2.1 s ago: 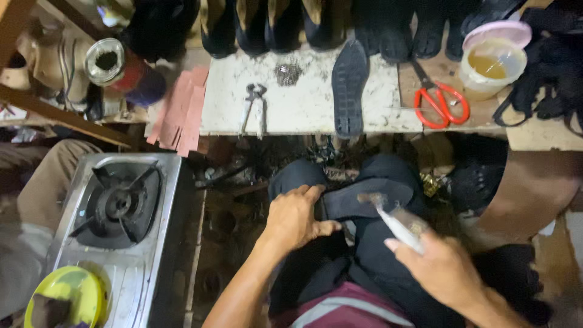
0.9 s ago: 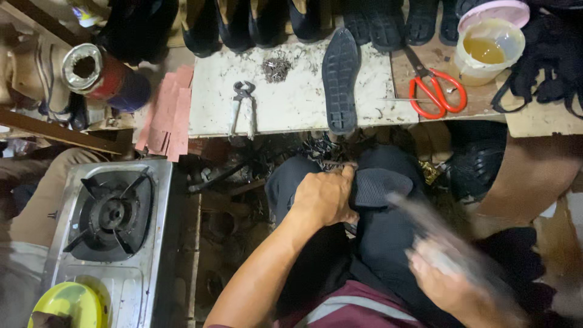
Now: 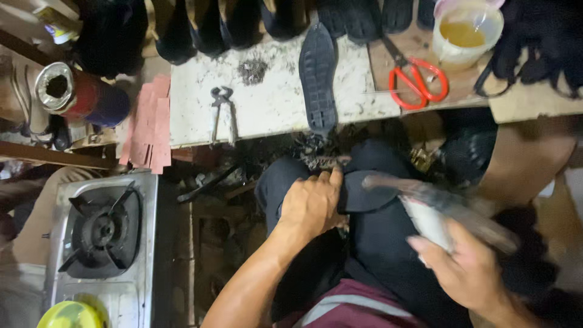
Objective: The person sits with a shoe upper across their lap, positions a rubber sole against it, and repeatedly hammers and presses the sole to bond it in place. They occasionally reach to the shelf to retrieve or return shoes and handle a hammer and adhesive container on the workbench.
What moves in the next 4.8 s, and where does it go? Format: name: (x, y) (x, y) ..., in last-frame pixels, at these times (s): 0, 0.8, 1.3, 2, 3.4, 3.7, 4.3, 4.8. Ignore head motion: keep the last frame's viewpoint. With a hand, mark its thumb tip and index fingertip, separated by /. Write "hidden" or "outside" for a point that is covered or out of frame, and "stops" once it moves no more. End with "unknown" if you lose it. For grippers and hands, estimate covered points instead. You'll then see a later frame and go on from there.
hammer with white-wrapped handle: (426, 219) (427, 204) (415, 189) (374, 219) (278, 122) (281, 126) stops
black flat shoe on wooden last: (353, 191) (341, 184) (327, 185) (332, 195) (307, 206) (318, 216) (343, 249) (345, 252)
left hand: (344, 222)/(334, 166) (338, 221)/(332, 161) (297, 207)/(282, 175) (310, 224)/(287, 187) (292, 225)/(282, 202) (279, 243)/(281, 220) (332, 275)/(343, 236) (337, 277)/(344, 242)
right hand: (413, 241)/(420, 225) (414, 226)/(421, 224) (400, 209)/(413, 211) (383, 250)/(379, 224) (284, 147)/(279, 121) (368, 203)/(352, 158) (380, 226)/(373, 194) (379, 235)/(369, 201)

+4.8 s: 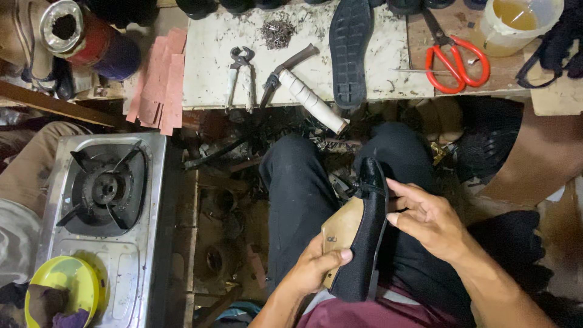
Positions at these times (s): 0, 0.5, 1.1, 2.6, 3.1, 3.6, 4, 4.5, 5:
black flat shoe on wooden last: (357, 232) (357, 232) (349, 217) hidden hidden outside outside outside hidden
black flat shoe on wooden last: hidden hidden hidden outside outside outside outside outside (333, 124)
left hand: (348, 256)/(356, 223) (347, 255)/(353, 219) (347, 238)/(340, 204) unknown
right hand: (394, 219)/(386, 184) (393, 220)/(384, 187) (381, 248)/(380, 215) (300, 114)/(307, 102) (319, 146)/(320, 138) outside outside outside (384, 177)/(392, 125)

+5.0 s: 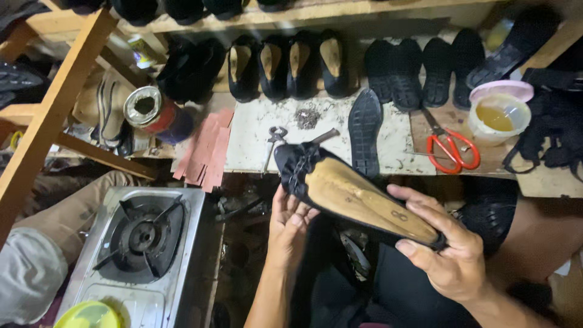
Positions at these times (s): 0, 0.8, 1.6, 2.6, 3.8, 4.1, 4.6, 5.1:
black flat shoe on wooden last: (357, 196) (359, 291) (367, 294) (379, 306) (350, 315) (349, 317) (359, 322) (364, 321)
black rubber sole: (365, 130) (366, 130) (395, 314) (384, 320) outside outside outside outside
left hand: (299, 217)/(288, 179) (343, 270)/(331, 251) (332, 261)/(349, 241) (355, 289)/(352, 260) (323, 322)/(322, 310) (325, 327)/(320, 310) outside/(329, 316) outside/(328, 316)
right hand: (402, 244)/(407, 203) (347, 148)/(360, 119) (409, 316)/(400, 306) (398, 322)/(392, 312) outside outside outside outside

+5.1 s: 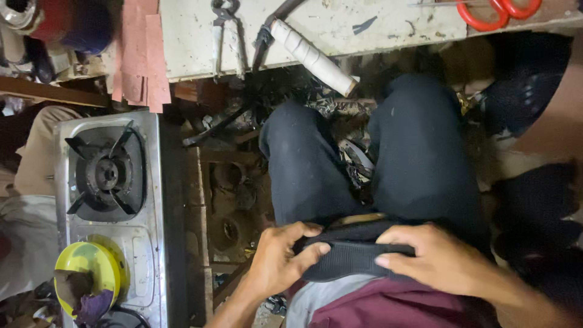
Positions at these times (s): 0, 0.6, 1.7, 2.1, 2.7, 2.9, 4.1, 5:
black flat shoe on wooden last: (357, 235) (375, 167) (378, 168) (377, 181) (372, 224) (374, 231) (351, 246) (358, 248)
black rubber sole: (353, 261) (382, 195) (379, 183) (378, 210) (372, 242) (370, 249) (348, 269) (359, 273)
left hand: (324, 248)/(318, 231) (359, 203)/(350, 178) (368, 153)/(368, 111) (381, 187)/(370, 155) (373, 253)/(368, 209) (376, 256)/(373, 223) (338, 275)/(331, 248) (341, 273)/(329, 255)
right hand: (380, 260)/(379, 243) (403, 174)/(402, 155) (393, 165)/(399, 151) (391, 203)/(397, 184) (386, 250)/(396, 230) (383, 257)/(394, 240) (371, 274)/(372, 264) (386, 265)/(402, 258)

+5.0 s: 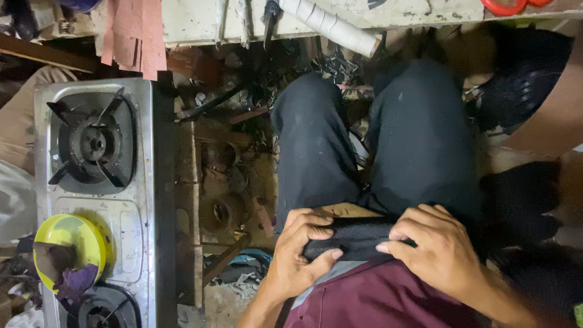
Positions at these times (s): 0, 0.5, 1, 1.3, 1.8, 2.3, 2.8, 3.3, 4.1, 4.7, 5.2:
black flat shoe on wooden last: (355, 231) (373, 234) (385, 233) (387, 236) (389, 245) (385, 245) (387, 249) (380, 211) (367, 210) (378, 211) (388, 196)
black rubber sole: (355, 255) (376, 247) (386, 246) (387, 252) (385, 264) (379, 265) (387, 271) (360, 205) (346, 212) (359, 208) (365, 196)
left hand: (338, 255)/(327, 236) (351, 265)/(360, 213) (376, 259)/(384, 213) (372, 264)/(383, 218) (370, 273)/(388, 227) (366, 274)/(387, 229) (359, 279)/(380, 235) (368, 222)/(340, 120) (356, 186)/(352, 127) (355, 191)/(338, 143) (371, 223)/(353, 173)
right hand: (382, 249)/(398, 242) (396, 254)/(403, 229) (391, 249)/(410, 235) (400, 256)/(406, 222) (407, 266)/(407, 242) (393, 267)/(405, 242) (412, 271)/(410, 246) (400, 237)/(377, 190) (381, 227)/(374, 187) (395, 199)/(365, 206) (402, 203)/(383, 189)

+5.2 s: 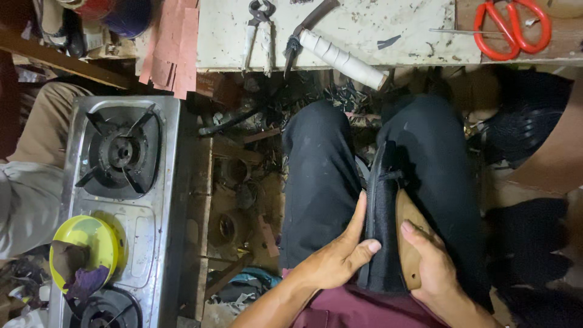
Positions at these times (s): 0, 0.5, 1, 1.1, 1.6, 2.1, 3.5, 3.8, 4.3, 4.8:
hammer with white-wrapped handle: (332, 55) (332, 55) (332, 55) (332, 55) (332, 55) (335, 58) (445, 226) (456, 221) (450, 183) (509, 242)
black flat shoe on wooden last: (392, 219) (389, 217) (392, 212) (390, 211) (377, 242) (351, 239) (372, 215) (373, 214) (377, 210) (400, 234)
black rubber sole: (370, 217) (367, 214) (370, 210) (368, 209) (357, 241) (351, 236) (392, 215) (396, 213) (398, 211) (412, 233)
left hand: (375, 243)/(359, 194) (365, 243)/(360, 202) (361, 244)/(360, 206) (361, 245)/(360, 207) (323, 211)/(344, 171) (315, 203)/(328, 167) (385, 156)/(381, 160) (400, 180)/(381, 164) (406, 191)/(382, 168) (420, 249)/(409, 206)
right hand: (405, 226)/(388, 212) (403, 220)/(389, 207) (408, 216)/(392, 203) (408, 215)/(393, 200) (391, 221)/(353, 228) (362, 98)/(367, 67) (428, 220)/(422, 207) (431, 213)/(426, 208) (411, 174)/(406, 173) (456, 243)/(447, 225)

